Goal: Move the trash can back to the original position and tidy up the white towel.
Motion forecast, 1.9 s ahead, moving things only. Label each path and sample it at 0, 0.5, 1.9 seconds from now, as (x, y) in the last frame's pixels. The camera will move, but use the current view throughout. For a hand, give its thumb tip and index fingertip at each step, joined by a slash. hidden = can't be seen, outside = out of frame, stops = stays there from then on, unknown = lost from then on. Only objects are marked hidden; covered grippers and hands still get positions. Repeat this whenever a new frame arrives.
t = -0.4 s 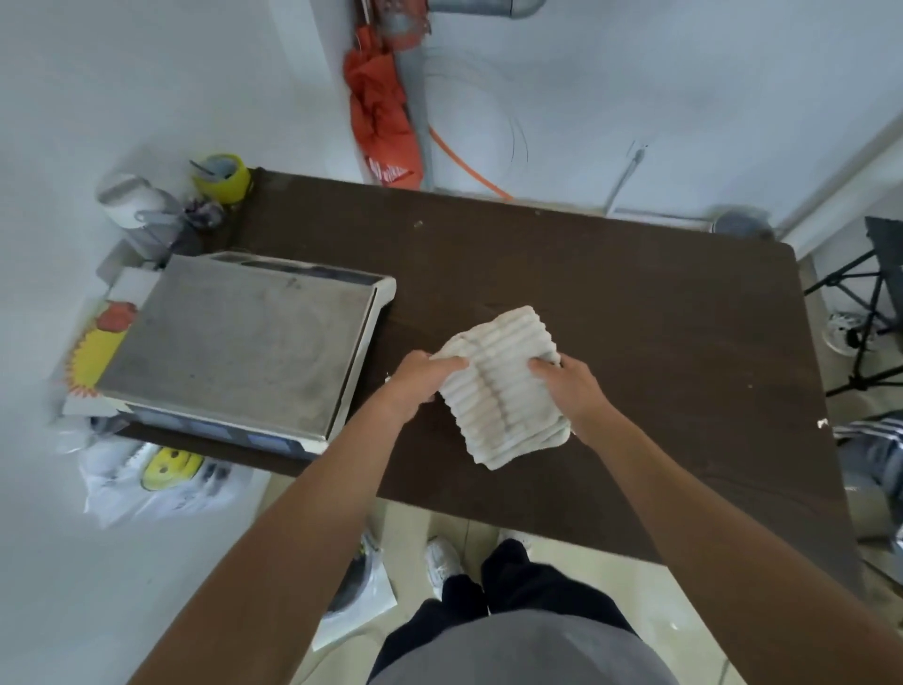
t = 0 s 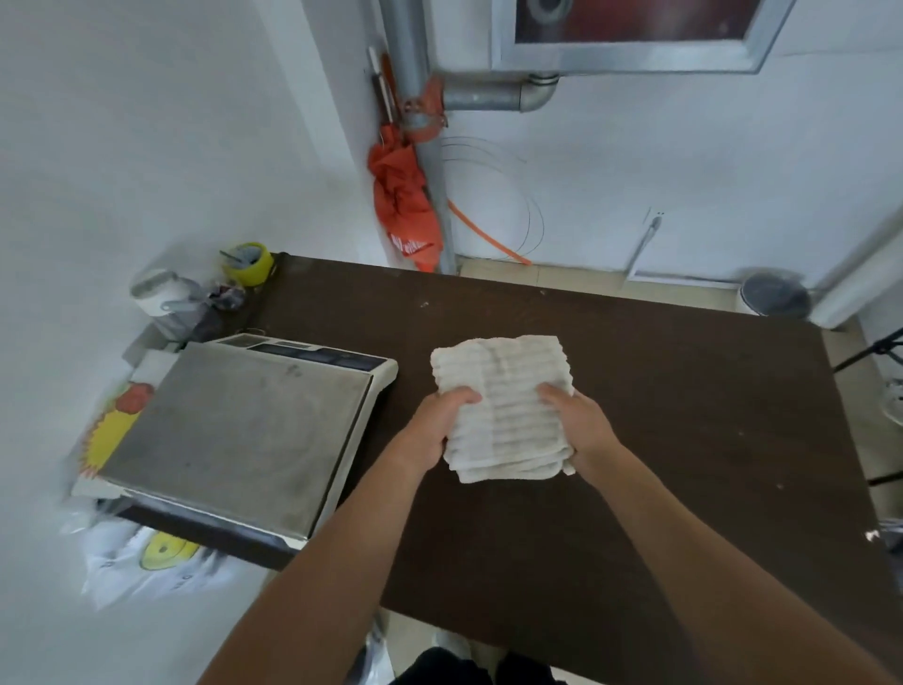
folded white towel: (504, 407) (508, 335) (499, 341)
left hand: (487, 399)/(482, 401) (476, 328)/(486, 324) (480, 355)/(481, 323)
right hand: (539, 387)/(533, 392) (543, 350)/(539, 351) (508, 352)/(525, 325)

